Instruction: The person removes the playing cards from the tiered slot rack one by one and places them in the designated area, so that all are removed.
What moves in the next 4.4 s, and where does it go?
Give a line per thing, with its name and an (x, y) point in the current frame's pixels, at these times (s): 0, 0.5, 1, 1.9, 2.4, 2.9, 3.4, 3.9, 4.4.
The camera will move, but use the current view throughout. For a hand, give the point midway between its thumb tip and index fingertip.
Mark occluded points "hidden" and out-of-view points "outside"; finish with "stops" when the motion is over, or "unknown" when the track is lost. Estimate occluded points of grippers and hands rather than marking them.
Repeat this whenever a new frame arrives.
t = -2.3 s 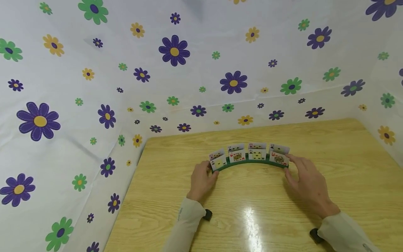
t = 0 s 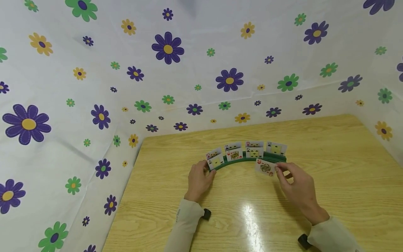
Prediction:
queen of hearts playing card: (266, 168) (265, 172) (262, 176) (260, 181) (261, 184) (261, 189) (261, 191) stops
right hand: (276, 167) (274, 169) (271, 172) (269, 176) (269, 176) (268, 180) stops

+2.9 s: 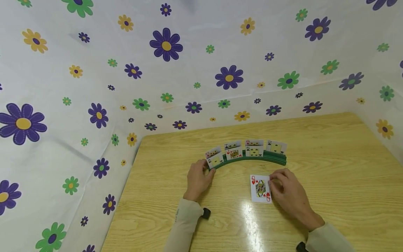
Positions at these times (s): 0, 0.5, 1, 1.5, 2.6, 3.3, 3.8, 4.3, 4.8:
right hand: (268, 179) (268, 181) (267, 182) (268, 182) (267, 168) (267, 151) (265, 147) stops

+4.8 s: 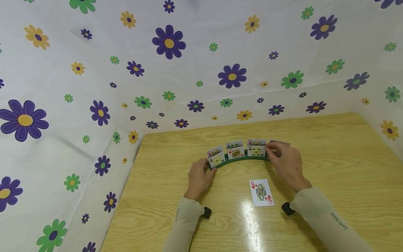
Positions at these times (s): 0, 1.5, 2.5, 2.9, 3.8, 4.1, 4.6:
five of clubs playing card: (257, 151) (268, 158) (279, 173) (282, 178) (283, 185) (283, 187) (286, 192)
right hand: (265, 147) (276, 154) (284, 161) (286, 166) (287, 172) (287, 173) (288, 178)

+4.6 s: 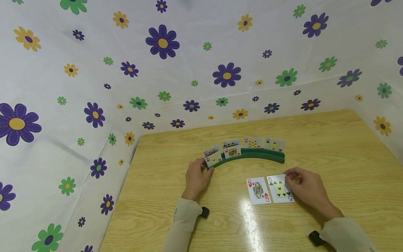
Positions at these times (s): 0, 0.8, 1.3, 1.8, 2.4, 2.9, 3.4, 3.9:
five of clubs playing card: (280, 189) (281, 189) (272, 185) stops
right hand: (285, 175) (284, 176) (278, 180) (277, 172) (264, 160) (255, 157) (248, 153) (245, 151)

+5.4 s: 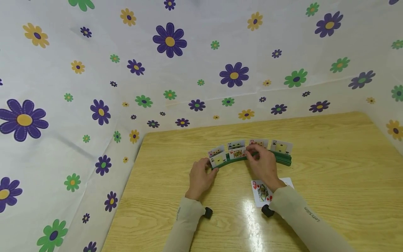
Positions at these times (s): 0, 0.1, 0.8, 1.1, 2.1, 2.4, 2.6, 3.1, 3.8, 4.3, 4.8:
jack of hearts playing card: (237, 153) (238, 153) (238, 154) (240, 153) (253, 157) (256, 157) (259, 158) (266, 158) (274, 162) (282, 165) (289, 169)
right hand: (245, 151) (245, 151) (246, 151) (247, 150) (260, 154) (265, 155) (267, 155) (274, 156) (282, 159) (289, 161) (297, 163)

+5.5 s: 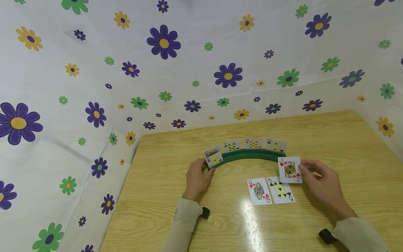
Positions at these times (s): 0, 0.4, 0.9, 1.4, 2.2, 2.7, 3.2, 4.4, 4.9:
jack of hearts playing card: (290, 170) (295, 172) (298, 175) (301, 179) (304, 183) (302, 185) stops
right hand: (298, 163) (303, 165) (307, 168) (308, 171) (310, 175) (309, 177) (312, 178) (291, 169) (283, 166)

